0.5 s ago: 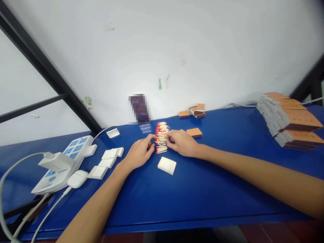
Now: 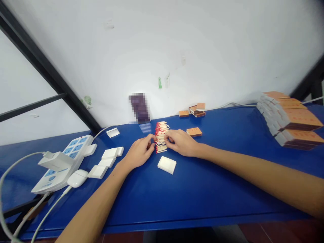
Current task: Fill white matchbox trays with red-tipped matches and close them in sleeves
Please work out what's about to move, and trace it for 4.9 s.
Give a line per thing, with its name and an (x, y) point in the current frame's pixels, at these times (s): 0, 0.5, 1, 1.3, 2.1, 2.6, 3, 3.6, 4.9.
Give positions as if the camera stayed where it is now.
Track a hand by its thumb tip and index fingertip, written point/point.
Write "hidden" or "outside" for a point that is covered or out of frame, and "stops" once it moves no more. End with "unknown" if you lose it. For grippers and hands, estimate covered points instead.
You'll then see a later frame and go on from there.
left hand: (154, 145)/(157, 143) (154, 148)/(156, 146) (157, 147)/(154, 150) (157, 146)/(154, 148) (154, 143)/(157, 140) (152, 143)/(157, 141) (155, 143)/(159, 141) (154, 143)/(160, 142) (154, 150)/(146, 153)
right hand: (167, 142)/(167, 143) (166, 143)/(165, 145) (169, 143)/(168, 144) (169, 143)/(166, 144) (168, 144)/(162, 145) (167, 145)/(163, 146) (167, 144)/(163, 144) (169, 142)/(166, 142) (166, 148)/(160, 145)

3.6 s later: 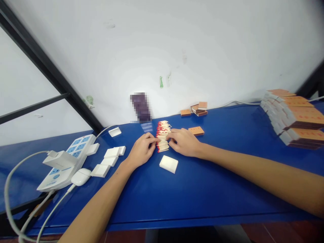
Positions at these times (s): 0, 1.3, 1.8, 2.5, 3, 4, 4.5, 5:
left hand: (155, 143)/(162, 142) (155, 150)/(148, 152) (156, 152)/(147, 152) (155, 151)/(148, 152) (157, 149)/(148, 152) (159, 145)/(149, 152) stops
right hand: (171, 141)/(168, 142) (168, 147)/(162, 144) (168, 148)/(162, 145) (169, 145)/(162, 145) (168, 146)/(169, 148) (168, 148)/(167, 150) (167, 148)/(168, 151) (169, 150)/(171, 153)

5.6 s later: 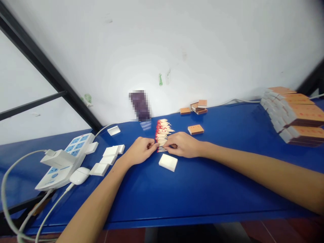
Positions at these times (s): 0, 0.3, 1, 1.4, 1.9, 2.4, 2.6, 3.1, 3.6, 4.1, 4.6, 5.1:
left hand: (159, 144)/(148, 151) (158, 145)/(148, 151) (155, 147)/(148, 151) (155, 147)/(148, 151) (155, 147)/(148, 151) (155, 147)/(148, 151) (156, 144)/(148, 150) (156, 144)/(148, 150) (155, 143)/(147, 149) (156, 144)/(147, 150) (160, 150)/(161, 146) (168, 169)/(162, 162)
right hand: (167, 149)/(171, 153) (167, 149)/(171, 153) (167, 146)/(168, 151) (167, 147)/(171, 152) (167, 148)/(169, 152) (168, 147)/(167, 150) (167, 147)/(163, 148) (167, 146)/(165, 149) (167, 146)/(162, 146) (167, 147)/(165, 150) stops

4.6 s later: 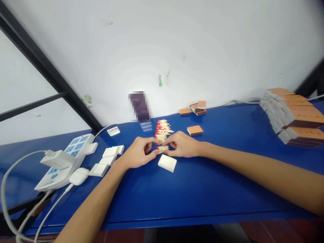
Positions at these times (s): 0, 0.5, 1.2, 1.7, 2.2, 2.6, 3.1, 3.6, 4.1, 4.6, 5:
small bunch of red-tipped matches: (163, 149) (164, 148) (165, 147) (165, 146) (163, 148) (163, 147) (163, 147) (163, 147) (163, 150) (164, 163) (163, 162)
left hand: (160, 151)/(161, 146) (167, 169)/(161, 163) (170, 175)/(164, 160) (169, 167)/(164, 160) (160, 152)/(160, 148) (160, 150)/(160, 150) (160, 149)/(158, 149) (161, 150)/(156, 150) (162, 153)/(156, 158) (164, 172)/(161, 170) (166, 176)/(162, 167)
right hand: (165, 152)/(166, 151) (167, 150)/(164, 151) (166, 149)/(165, 150) (166, 148)/(165, 148) (166, 149)/(164, 150) (165, 149)/(164, 150) (166, 148)/(166, 149) (164, 148)/(167, 148) (166, 151)/(172, 154) (170, 165)/(177, 166) (173, 162)/(180, 166)

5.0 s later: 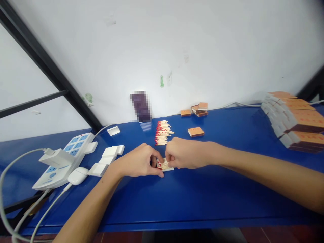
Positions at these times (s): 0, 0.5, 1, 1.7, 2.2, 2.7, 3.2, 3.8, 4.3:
left hand: (166, 178)/(162, 169) (167, 179)/(164, 166) (167, 178)/(153, 167) (167, 178)/(159, 166) (167, 166)/(152, 159) (154, 146)/(154, 147) (154, 147)/(155, 146) (153, 146)/(156, 146) (153, 146)/(158, 145)
right hand: (173, 164)/(180, 169) (171, 166)/(181, 166) (173, 162)/(174, 168) (173, 161)/(181, 169) (169, 143)/(167, 144) (165, 145)/(163, 147) (164, 148)/(164, 150) (163, 146)/(163, 147) (163, 148)/(165, 151)

